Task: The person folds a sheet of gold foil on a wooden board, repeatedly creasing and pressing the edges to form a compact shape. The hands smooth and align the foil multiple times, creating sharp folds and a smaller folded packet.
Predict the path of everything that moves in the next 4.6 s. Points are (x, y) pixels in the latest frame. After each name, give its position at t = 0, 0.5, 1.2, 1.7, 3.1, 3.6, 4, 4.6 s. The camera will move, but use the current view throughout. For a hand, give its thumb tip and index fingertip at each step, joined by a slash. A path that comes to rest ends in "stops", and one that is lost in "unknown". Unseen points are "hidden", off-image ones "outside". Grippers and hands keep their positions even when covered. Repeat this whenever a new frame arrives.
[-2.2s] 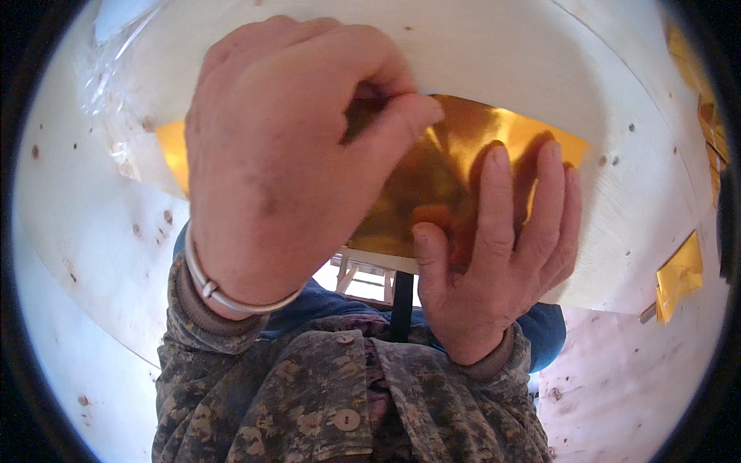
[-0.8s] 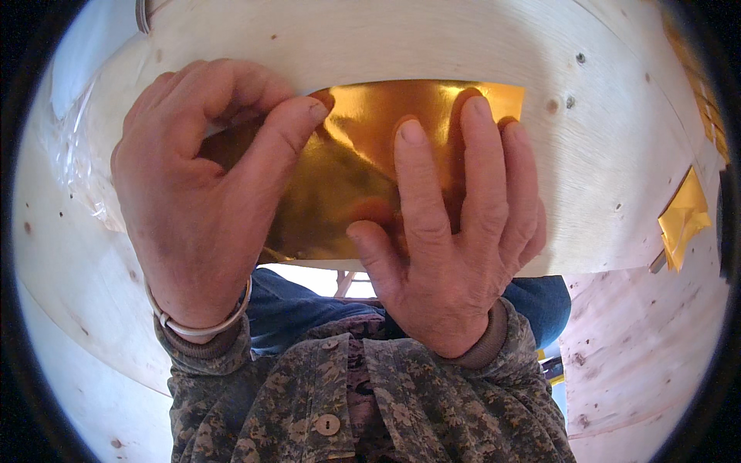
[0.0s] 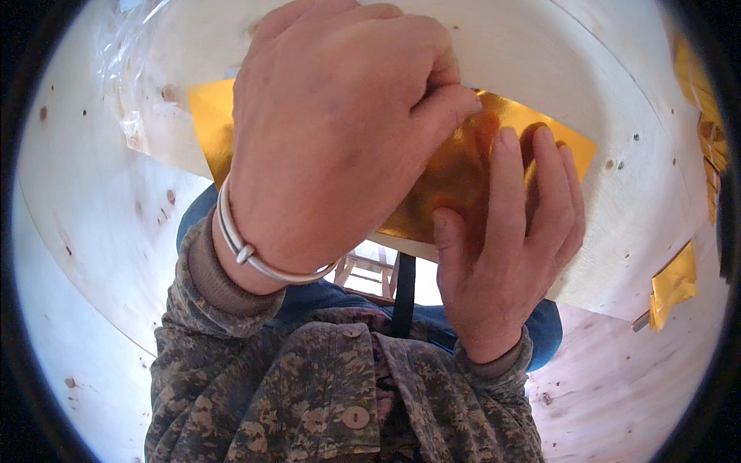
gold foil sheet: (411, 174) (423, 190) (380, 114) (386, 125) (358, 147) (361, 141) (360, 143) (401, 152)
left hand: (440, 89)/(419, 76) (453, 103)/(429, 89) (476, 197)/(498, 135) (478, 227)/(479, 117) (264, 86)/(232, 47) (264, 76)/(241, 42) (257, 70)/(240, 41) (242, 83)/(226, 49)
right hand: (439, 206)/(497, 132) (429, 190)/(484, 120) (480, 167)/(499, 114) (488, 182)/(510, 123) (482, 185)/(518, 125) (474, 184)/(511, 126) (475, 186)/(512, 125) (463, 186)/(494, 133)

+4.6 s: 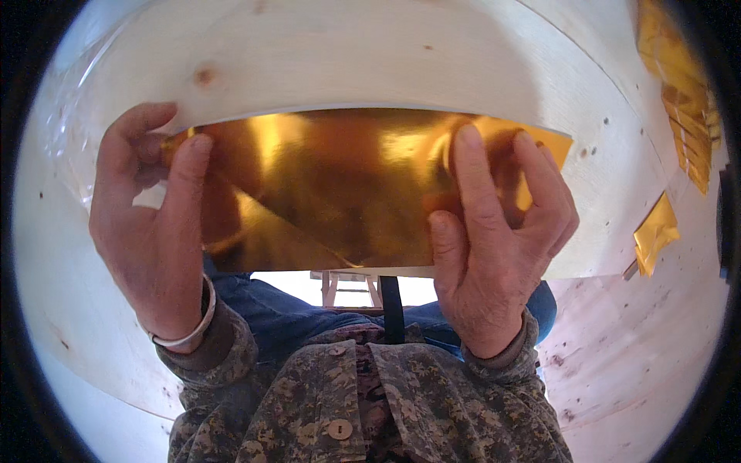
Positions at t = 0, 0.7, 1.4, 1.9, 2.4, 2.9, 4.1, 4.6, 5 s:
left hand: (189, 140)/(165, 107) (230, 150)/(220, 123) (327, 114)/(320, 106) (357, 101)/(343, 86) (356, 113)/(342, 97) (352, 114)/(332, 107) (308, 125)/(305, 115) (314, 126)/(311, 123) (318, 117)/(312, 119)
right hand: (438, 202)/(459, 143) (425, 196)/(446, 139) (432, 199)/(448, 140) (435, 200)/(451, 138) (435, 201)/(449, 138) (440, 200)/(451, 136) (424, 200)/(440, 140) (432, 201)/(448, 141) (441, 201)/(453, 141)

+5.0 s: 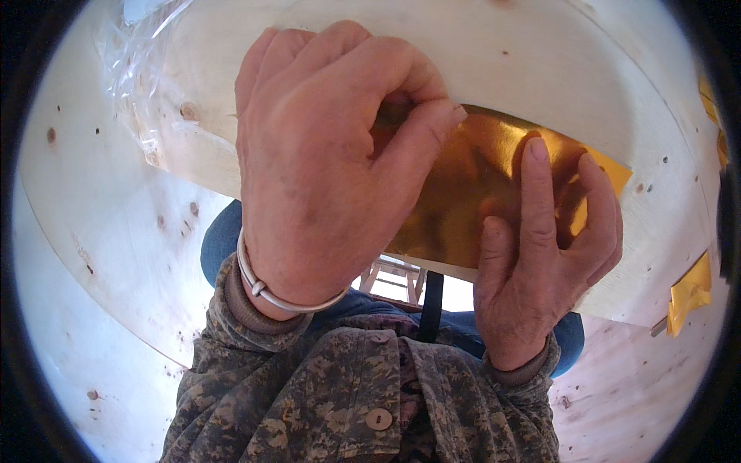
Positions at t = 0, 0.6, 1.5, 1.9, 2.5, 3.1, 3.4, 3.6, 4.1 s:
gold foil sheet: (442, 185) (444, 186) (456, 179) (463, 179) (464, 179) (457, 178) (452, 184) (451, 182) (449, 192)
left hand: (402, 102)/(397, 103) (431, 101)/(425, 102) (393, 105)/(388, 101) (405, 104)/(393, 102) (399, 102)/(390, 104) (401, 104)/(395, 102) (407, 104)/(401, 101) (402, 104)/(399, 100) (409, 99)/(402, 104)
right hand: (503, 209)/(526, 152) (502, 207)/(524, 149) (483, 205)/(503, 146) (492, 207)/(509, 146) (492, 203)/(510, 144) (493, 201)/(514, 145) (498, 207)/(519, 152) (498, 207)/(519, 151) (505, 212)/(528, 152)

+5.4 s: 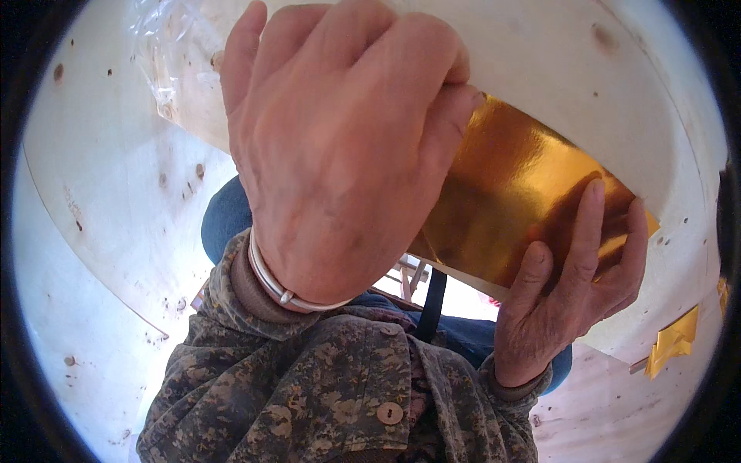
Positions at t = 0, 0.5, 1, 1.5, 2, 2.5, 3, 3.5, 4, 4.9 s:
gold foil sheet: (492, 194) (516, 200) (528, 198) (455, 137) (468, 135) (463, 132) (493, 139) (495, 141) (507, 121) (499, 125)
left hand: (430, 83)/(438, 75) (451, 133)/(488, 122) (482, 208)/(528, 172) (510, 239)/(546, 186) (527, 230)/(555, 170) (529, 223)/(557, 171) (526, 299)/(569, 279) (539, 328)/(569, 284) (526, 294)/(524, 229) (466, 237)/(398, 160)

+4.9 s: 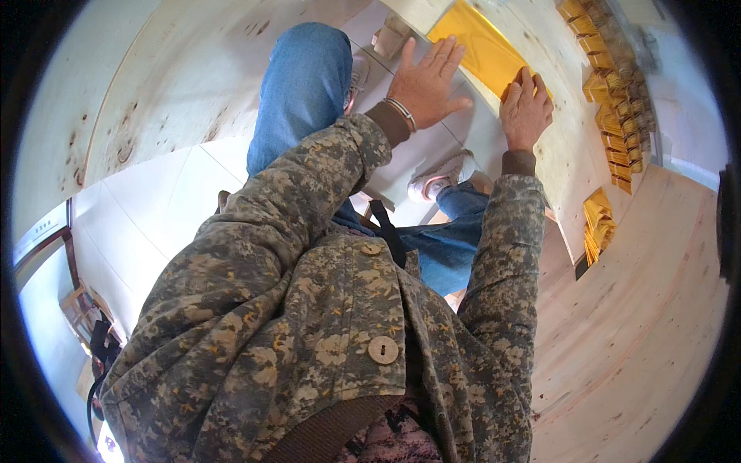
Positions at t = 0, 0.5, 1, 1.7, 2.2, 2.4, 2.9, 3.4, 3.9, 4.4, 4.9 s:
gold foil sheet: (489, 56) (496, 50) (491, 56) (502, 62) (501, 65) (500, 66) (494, 58) (492, 53) (492, 55) (496, 62) (487, 62)
left hand: (468, 104)/(458, 48) (495, 106)/(506, 62) unknown
right hand: (513, 84)/(524, 69) (511, 84)/(523, 68) (511, 84)/(522, 69) (460, 84)/(497, 68) (472, 103)/(519, 110) (490, 116)/(529, 127) (511, 88)/(530, 75) (505, 85)/(523, 71) (504, 87)/(523, 71) (503, 93)/(524, 76) (502, 101)/(522, 86)

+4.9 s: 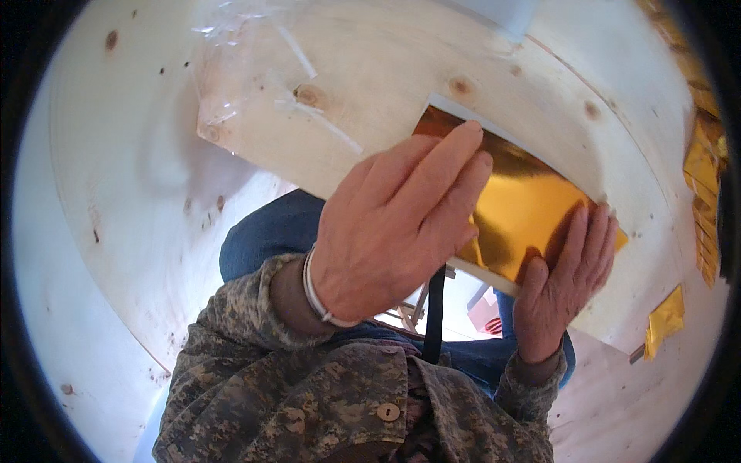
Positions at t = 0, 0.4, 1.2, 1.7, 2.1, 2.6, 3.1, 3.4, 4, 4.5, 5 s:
gold foil sheet: (509, 203) (503, 193) (510, 220) (514, 218) (515, 219) (518, 220) (524, 222) (501, 205) (508, 217) (516, 214) (531, 204)
left hand: (451, 223)/(477, 164) (468, 211)/(452, 140) (452, 226)/(418, 117) (430, 197)/(422, 113) (409, 176)/(428, 113) (414, 177)/(431, 112) (428, 223)/(446, 154) (380, 231)/(435, 197) (406, 242)/(413, 233) (445, 254)/(453, 226) (459, 266)/(475, 208)
right hand: (539, 252)/(580, 205) (534, 270)/(585, 221) (519, 264)/(544, 209) (529, 266)/(555, 216) (537, 264)/(568, 214) (538, 266)/(571, 213) (529, 260)/(585, 216) (531, 250)/(594, 216) (538, 257)/(594, 225) (477, 258)/(486, 251) (496, 257)/(518, 230)

